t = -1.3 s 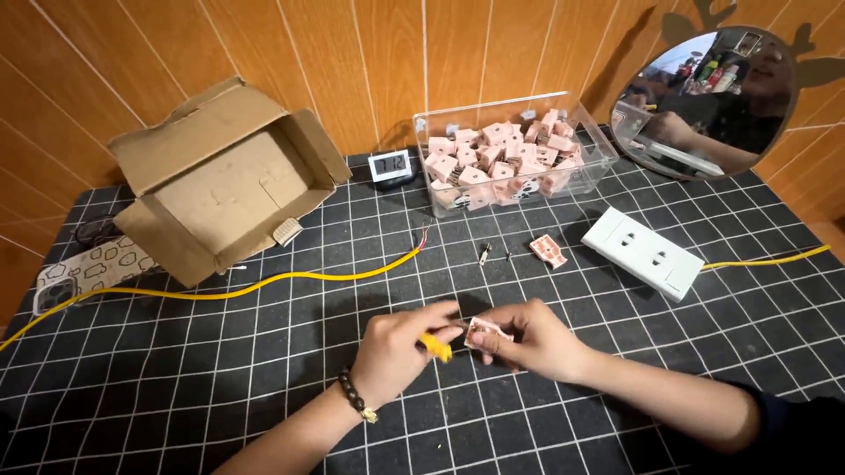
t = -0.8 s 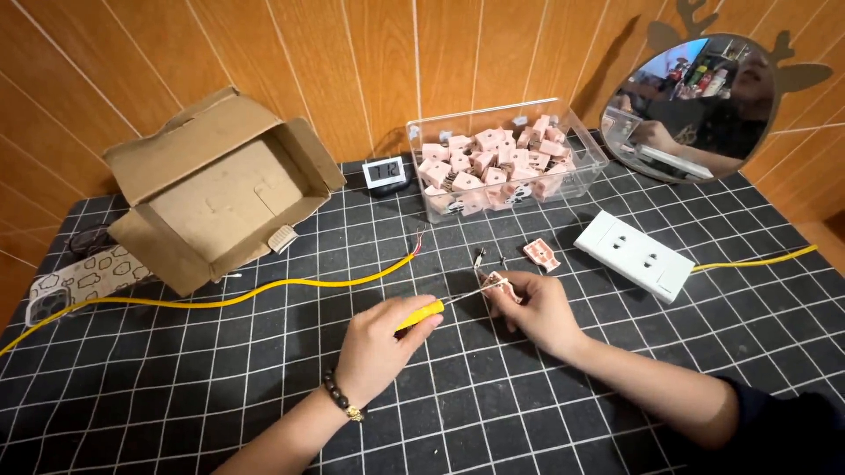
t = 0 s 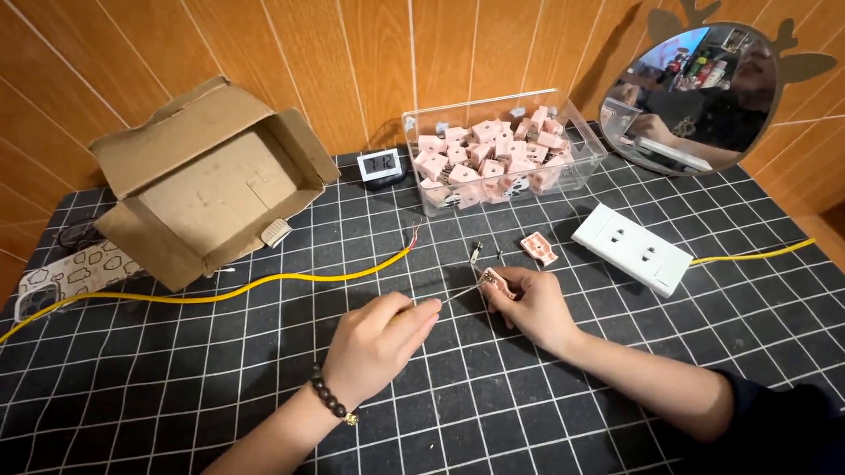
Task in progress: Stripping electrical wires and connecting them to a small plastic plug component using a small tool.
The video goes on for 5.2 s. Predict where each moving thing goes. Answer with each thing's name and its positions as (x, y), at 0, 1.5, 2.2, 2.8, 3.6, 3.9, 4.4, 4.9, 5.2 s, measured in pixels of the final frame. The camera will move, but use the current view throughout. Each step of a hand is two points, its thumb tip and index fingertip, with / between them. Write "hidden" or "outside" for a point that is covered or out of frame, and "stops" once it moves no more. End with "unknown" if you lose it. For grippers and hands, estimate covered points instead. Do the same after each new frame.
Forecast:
yellow and blue screwdriver: (433, 305) (439, 314) (437, 306) (405, 280) (425, 354) (425, 376) (421, 376) (421, 358) (419, 293)
pink plug body: (495, 282) (491, 286) (492, 286) (502, 256) (501, 286) (487, 306) (473, 335) (471, 329) (486, 288)
metal plug prong: (475, 252) (475, 252) (475, 252) (475, 256) (460, 301) (459, 310) (459, 326) (458, 317) (475, 276)
left hand: (434, 317)/(435, 308) (444, 324)/(438, 318) (435, 320)/(436, 301) (400, 285)/(405, 270) (436, 327)/(451, 300) (430, 326)/(453, 318) (446, 336)/(457, 328) (435, 338)/(446, 314) (420, 302)/(420, 274)
right hand: (484, 285)/(479, 287) (480, 293)/(479, 285) (481, 290)/(478, 284) (500, 238)/(482, 250) (490, 274)/(478, 287) (483, 294)/(468, 313) (470, 337)/(467, 354) (467, 336)/(463, 343) (481, 290)/(474, 305)

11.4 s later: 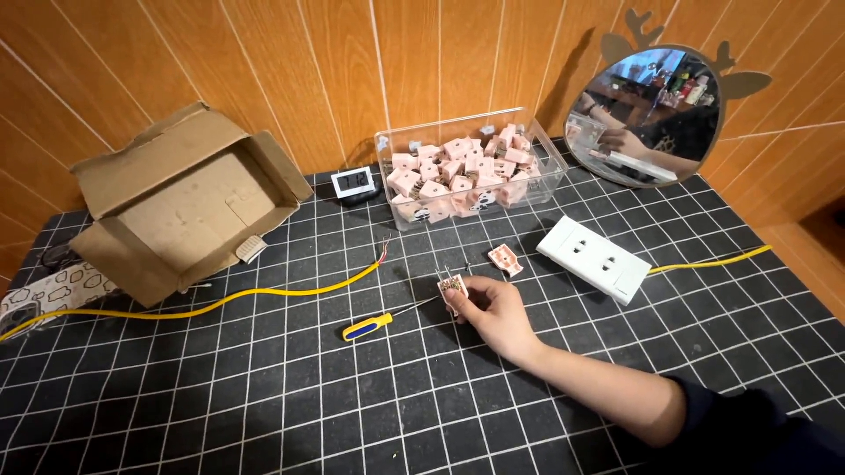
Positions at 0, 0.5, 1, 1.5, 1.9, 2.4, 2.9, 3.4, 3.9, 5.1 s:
yellow and blue screwdriver: (383, 319) (383, 319) (383, 319) (383, 319) (383, 319) (351, 303) stops
pink plug body: (453, 290) (471, 263) (468, 273) (456, 285) (466, 279) (447, 316) (463, 299) (455, 307) (454, 305) (456, 297)
pink plug cover: (504, 260) (492, 272) (478, 286) (462, 301) (465, 292) (435, 332) (436, 344) (419, 320) (425, 321) (453, 296)
right hand: (445, 291)/(443, 296) (464, 268)/(465, 270) (459, 274)/(463, 276) (446, 285)/(443, 297) (461, 278)/(453, 285) (444, 318)/(431, 320) (461, 299)/(447, 298) (452, 308)/(435, 308) (451, 306)/(439, 308) (452, 306)/(444, 299)

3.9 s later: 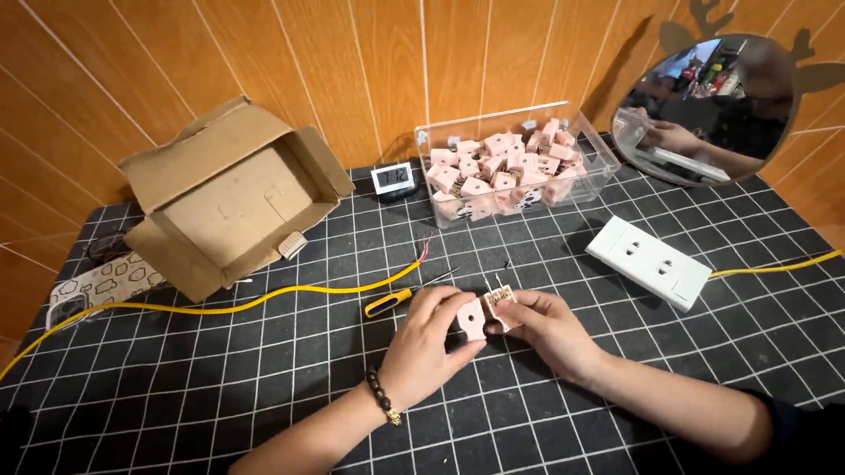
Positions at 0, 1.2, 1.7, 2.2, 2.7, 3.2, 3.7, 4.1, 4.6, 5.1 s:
yellow and blue screwdriver: (403, 294) (403, 294) (403, 294) (403, 294) (403, 294) (403, 294) (403, 294) (410, 290) (452, 303) (452, 309)
pink plug body: (500, 303) (504, 296) (487, 322) (511, 291) (493, 303) (483, 321) (481, 319) (507, 280) stops
pink plug cover: (471, 319) (500, 295) (484, 321) (509, 291) (492, 303) (481, 320) (479, 319) (505, 280) stops
small dark screw: (506, 265) (506, 265) (471, 306) (473, 315) (476, 324) (480, 327) (479, 322) (504, 282) stops
left hand: (481, 341)/(471, 298) (491, 343)/(475, 296) (458, 326)/(459, 296) (470, 342)/(484, 322) (462, 340)/(464, 346) (476, 329)/(477, 328) (462, 317)/(455, 277) (395, 308)/(406, 282) (454, 317)/(442, 296) (457, 316)/(438, 311)
right hand: (498, 305)/(484, 306) (500, 306)/(490, 297) (488, 328)/(473, 296) (513, 285)/(495, 290) (490, 317)/(480, 296) (481, 342)/(468, 319) (482, 339)/(471, 317) (499, 285)/(493, 281) (502, 293)/(495, 276) (500, 297)/(494, 279)

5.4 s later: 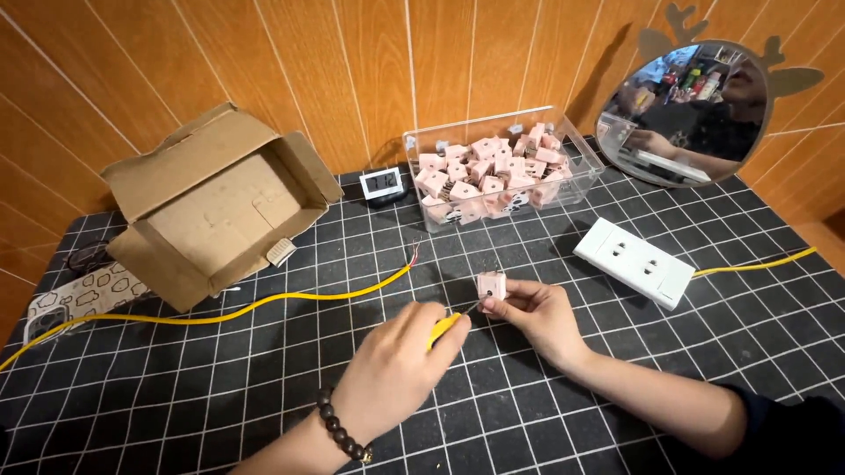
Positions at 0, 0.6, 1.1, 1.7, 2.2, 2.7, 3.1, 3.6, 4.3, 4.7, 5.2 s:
pink plug body: (492, 289) (492, 289) (487, 291) (490, 292) (489, 292) (491, 292) (488, 294) (501, 282) (516, 276) (503, 289) (504, 277)
pink plug cover: (490, 289) (487, 289) (482, 291) (483, 292) (484, 292) (484, 292) (483, 294) (494, 282) (511, 277) (497, 290) (499, 278)
left hand: (436, 330)/(462, 318) (462, 338)/(448, 306) (446, 335)/(458, 331) (444, 339)/(457, 334) (461, 340)/(440, 306) (444, 344)/(455, 326) (445, 336)/(453, 336) (452, 328)/(448, 320) (451, 318)/(473, 335) (440, 333)/(450, 321) (453, 324)/(473, 344)
right hand: (488, 306)/(483, 285) (486, 306)/(480, 287) (484, 308)/(479, 290) (484, 308)/(479, 292) (484, 307)/(479, 291) (484, 306)/(478, 292) (483, 309)/(477, 294) (494, 303)/(496, 279) (510, 293)/(520, 264) (495, 306)/(491, 278) (498, 302)/(498, 274)

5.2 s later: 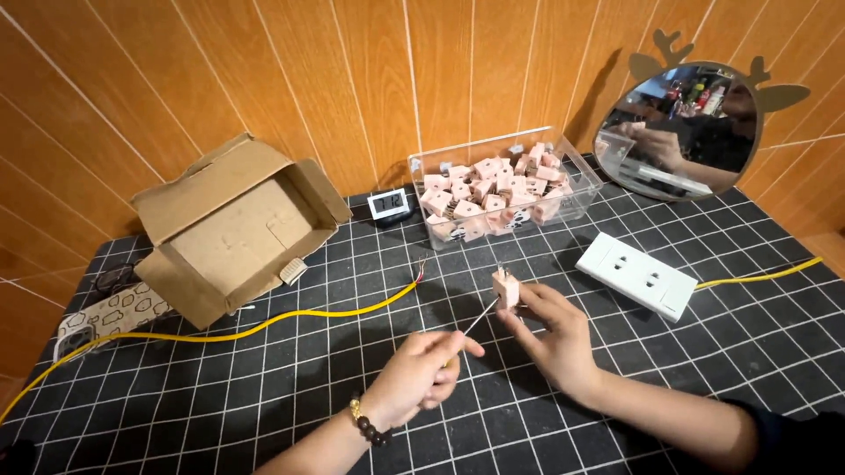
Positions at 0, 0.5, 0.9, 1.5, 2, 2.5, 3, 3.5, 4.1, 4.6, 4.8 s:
yellow and blue screwdriver: (458, 343) (453, 332) (445, 334) (434, 337) stops
pink plug body: (507, 289) (501, 292) (480, 318) (292, 214) (304, 216) (321, 213) stops
pink plug cover: (502, 290) (496, 292) (476, 318) (291, 214) (303, 216) (320, 213) stops
open cardboard box: (238, 234) (238, 234) (238, 234) (238, 234) (238, 234) (244, 234) (259, 224) stops
pink two-pin plug: hidden hidden hidden hidden hidden hidden hidden hidden hidden (461, 176) (471, 206)
left hand: (460, 336)/(481, 357) (461, 342)/(457, 332) (476, 344)/(461, 303) (298, 217)/(293, 217) (302, 217)/(293, 224) (305, 268)/(312, 246) (311, 260)/(321, 239) (415, 224)/(420, 244) (428, 185)/(432, 196) (451, 190)/(449, 189) (472, 218)/(471, 208)
right hand: (503, 315)/(503, 288) (499, 312)/(494, 291) (487, 342)/(479, 318) (475, 360)/(459, 338) (472, 361)/(458, 349) (472, 358)/(460, 354) (472, 361)/(459, 358) (473, 362)/(460, 361) (474, 362)/(462, 363) (474, 360)/(463, 362) (484, 345)/(467, 316)

